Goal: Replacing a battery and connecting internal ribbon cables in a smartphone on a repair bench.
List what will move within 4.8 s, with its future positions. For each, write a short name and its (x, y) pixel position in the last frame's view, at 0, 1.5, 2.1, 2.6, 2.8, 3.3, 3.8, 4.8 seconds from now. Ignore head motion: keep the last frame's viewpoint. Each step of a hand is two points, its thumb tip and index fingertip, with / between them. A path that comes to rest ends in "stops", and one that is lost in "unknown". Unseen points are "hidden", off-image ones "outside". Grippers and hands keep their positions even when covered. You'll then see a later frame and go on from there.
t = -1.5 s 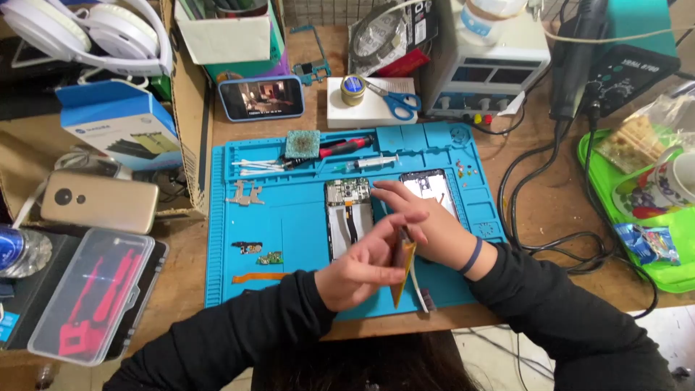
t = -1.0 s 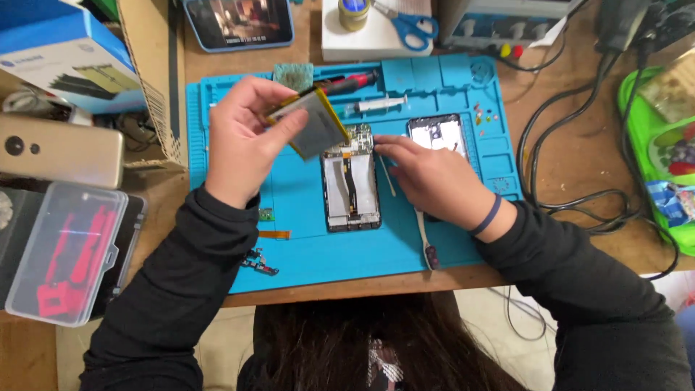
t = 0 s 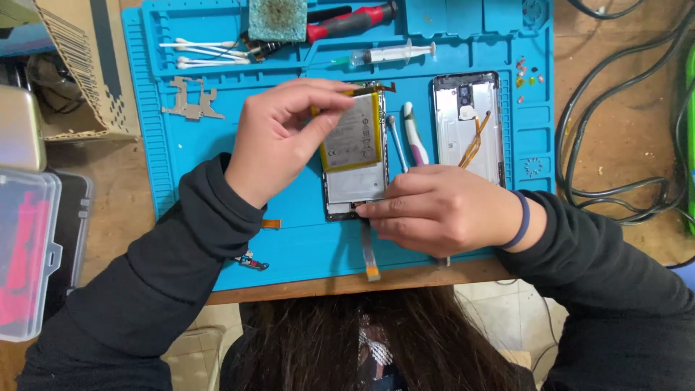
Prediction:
yellow-edged phone battery: (351, 133) (281, 114) (288, 116) (297, 133) (292, 122) (308, 122) (317, 98) (360, 123)
black ribbon cable with orange tip: (367, 245) (359, 168) stops
left hand: (338, 115)/(350, 105) (280, 68)/(295, 63) (283, 70)/(297, 66) (295, 83)/(309, 76) (290, 74)/(306, 71) (288, 72)/(284, 54) (272, 56)/(287, 51) (344, 99)/(348, 69)
right hand: (381, 239)/(373, 224) (488, 80)/(492, 129) (378, 190)/(380, 165) (389, 184)/(370, 162) (438, 128)/(481, 157) (423, 116)/(426, 84) (383, 159)/(364, 128) (397, 135)/(410, 78)

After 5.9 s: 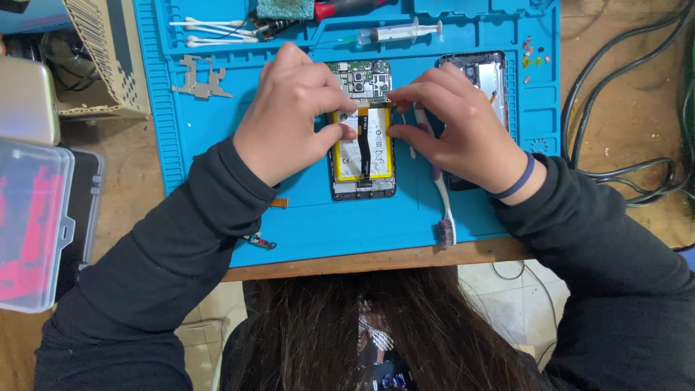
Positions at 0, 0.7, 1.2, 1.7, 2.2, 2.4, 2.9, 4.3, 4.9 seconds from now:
left hand: (358, 130)/(350, 104) (355, 143)/(348, 123) (357, 141)/(347, 125) (358, 127)/(346, 129) (357, 127)/(338, 130) (357, 122)/(346, 119) (355, 130)/(345, 123) (369, 114)/(358, 112) (359, 118)/(355, 109)
right hand: (394, 132)/(394, 99) (403, 115)/(397, 103) (385, 136)/(378, 117) (384, 137)/(380, 118) (382, 139)/(380, 121) (381, 142)/(381, 122) (381, 142)/(381, 122) (385, 141)/(382, 126) (411, 107)/(401, 101)

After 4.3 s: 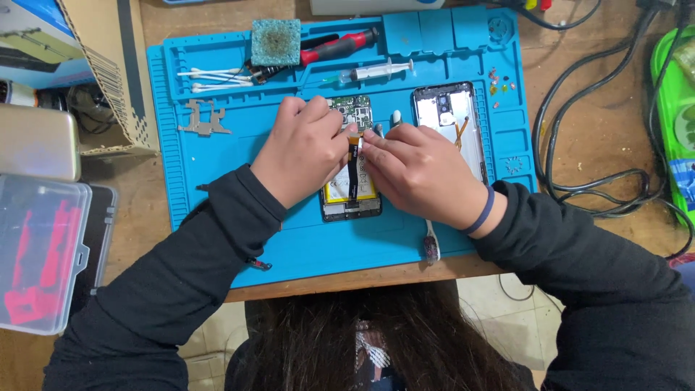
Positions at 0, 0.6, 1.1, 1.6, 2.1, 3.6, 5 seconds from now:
left hand: (352, 139)/(343, 138) (345, 144)/(341, 135) (343, 141)/(343, 130) (343, 138)/(334, 139) (344, 140)/(333, 142) (343, 139)/(326, 133) (348, 134)/(330, 133)
right hand: (366, 163)/(362, 149) (386, 132)/(377, 127) (381, 141)/(372, 141) (374, 143)/(370, 143) (373, 145)/(373, 145) (373, 149)/(360, 134) (372, 149)/(367, 136)

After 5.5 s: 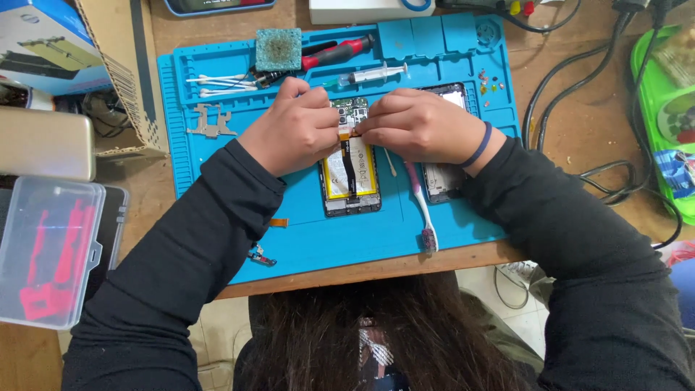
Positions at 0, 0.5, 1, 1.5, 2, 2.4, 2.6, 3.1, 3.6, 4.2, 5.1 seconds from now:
left hand: (349, 130)/(334, 136) (349, 133)/(334, 138) (348, 133)/(332, 140) (346, 128)/(335, 132) (350, 134)/(331, 140) (341, 130)/(332, 134) (342, 116)/(329, 114) (343, 134)/(338, 123) (339, 141)/(337, 134) (344, 147)/(329, 143) (344, 146)/(329, 146)
right hand: (365, 145)/(365, 141) (364, 142)/(366, 140) (362, 146)/(364, 142) (362, 145)/(361, 143) (370, 131)/(364, 135) (363, 140)/(357, 139) (356, 150)/(359, 137) (368, 121)/(361, 121) (351, 142)/(352, 128) (357, 136)/(358, 124) (353, 136)/(361, 129)

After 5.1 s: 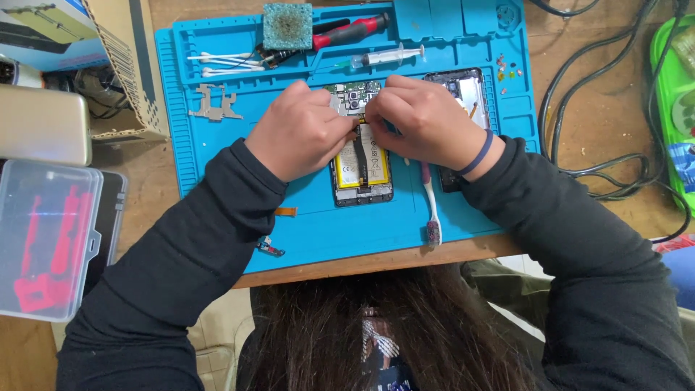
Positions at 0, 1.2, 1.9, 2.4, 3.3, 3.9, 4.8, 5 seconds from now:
left hand: (356, 133)/(340, 132) (367, 136)/(350, 124) (360, 136)/(356, 124) (361, 139)/(345, 130) (361, 130)/(346, 133) (348, 136)/(333, 125) (344, 134)/(344, 130) (350, 139)/(333, 135)
right hand: (367, 122)/(376, 115) (394, 106)/(395, 94) (390, 113)/(380, 103) (379, 124)/(373, 115) (373, 126)/(368, 134) (391, 111)/(373, 106) (376, 138)/(362, 132) (377, 135)/(362, 131)

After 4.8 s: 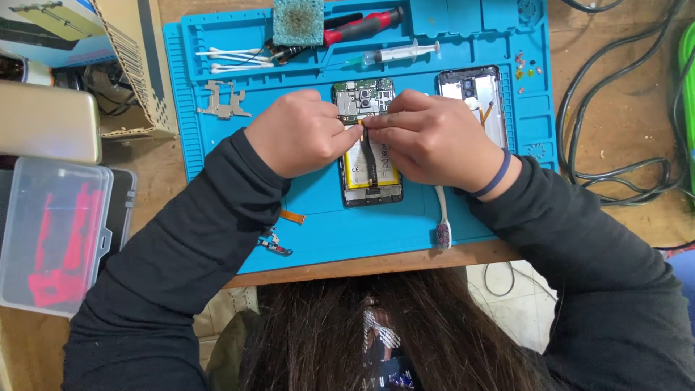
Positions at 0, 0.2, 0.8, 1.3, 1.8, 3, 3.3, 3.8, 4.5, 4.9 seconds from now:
left hand: (352, 132)/(353, 129) (359, 138)/(342, 134) (362, 138)/(344, 136) (362, 140)/(348, 136) (360, 142)/(350, 143) (363, 151)/(346, 142) (361, 143)/(358, 136) (361, 142)/(346, 138) (364, 149)/(343, 143) (361, 140)/(356, 137)
right hand: (386, 139)/(371, 133) (387, 136)/(372, 131) (383, 136)/(373, 128) (384, 135)/(363, 125) (385, 123)/(368, 119) (396, 111)/(373, 112) (388, 120)/(373, 121) (399, 111)/(379, 110) (392, 110)/(374, 112) (392, 118)/(374, 120)

